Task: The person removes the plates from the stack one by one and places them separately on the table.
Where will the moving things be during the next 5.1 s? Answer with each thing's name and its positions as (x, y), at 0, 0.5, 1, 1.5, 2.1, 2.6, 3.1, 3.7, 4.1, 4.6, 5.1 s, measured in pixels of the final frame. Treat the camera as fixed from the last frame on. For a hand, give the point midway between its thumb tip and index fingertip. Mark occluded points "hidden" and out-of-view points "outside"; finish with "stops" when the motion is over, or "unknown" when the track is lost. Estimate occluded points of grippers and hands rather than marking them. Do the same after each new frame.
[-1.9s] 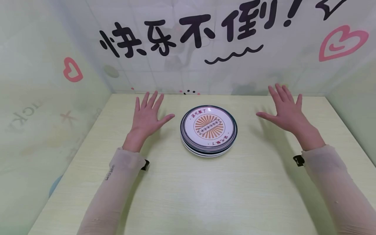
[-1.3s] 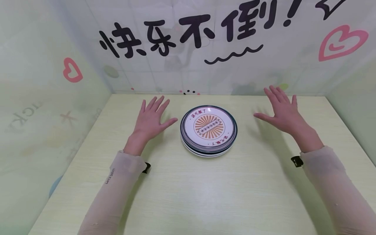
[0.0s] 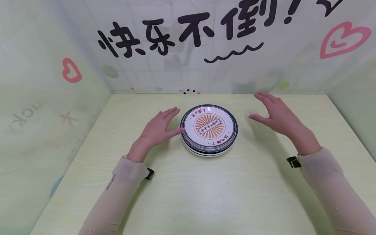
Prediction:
left hand: (177, 119) (179, 122) (181, 125) (183, 127) unknown
right hand: (247, 106) (242, 110) (237, 113) (233, 116) (229, 119) (226, 122) (225, 121) (226, 118) (227, 118) stops

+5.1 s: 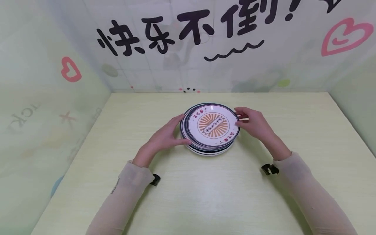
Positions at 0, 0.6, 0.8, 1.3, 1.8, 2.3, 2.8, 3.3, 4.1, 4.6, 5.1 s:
white plate with orange sunburst: (213, 125) (215, 125) (216, 125) (217, 125) (217, 125) (218, 125) (217, 126) (219, 126) (220, 125) (221, 124) (223, 122)
right hand: (230, 116) (232, 117) (233, 117) (234, 118) (234, 119) (234, 119) (234, 119) (235, 119) (237, 118) (237, 117) (240, 116)

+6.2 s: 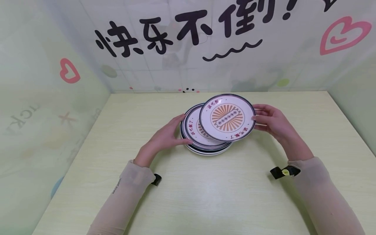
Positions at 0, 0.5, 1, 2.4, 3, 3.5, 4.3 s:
white plate with orange sunburst: (227, 117) (231, 115) (236, 113) (247, 110) (253, 107) (258, 105) (266, 103)
right hand: (246, 112) (251, 110) (255, 109) (267, 107) (273, 105) (278, 104) (287, 105)

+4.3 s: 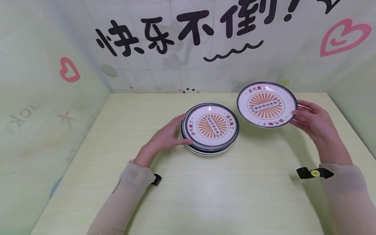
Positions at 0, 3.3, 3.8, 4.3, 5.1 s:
white plate with orange sunburst: (267, 104) hidden (312, 99) (311, 101) (309, 104)

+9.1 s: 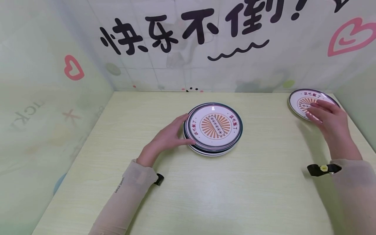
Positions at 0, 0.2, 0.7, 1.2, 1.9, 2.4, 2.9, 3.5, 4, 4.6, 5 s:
right hand: (306, 105) (302, 103) (290, 102) (279, 101) (263, 103) (251, 105) (243, 109) (236, 114) (234, 115) (232, 116) (231, 116)

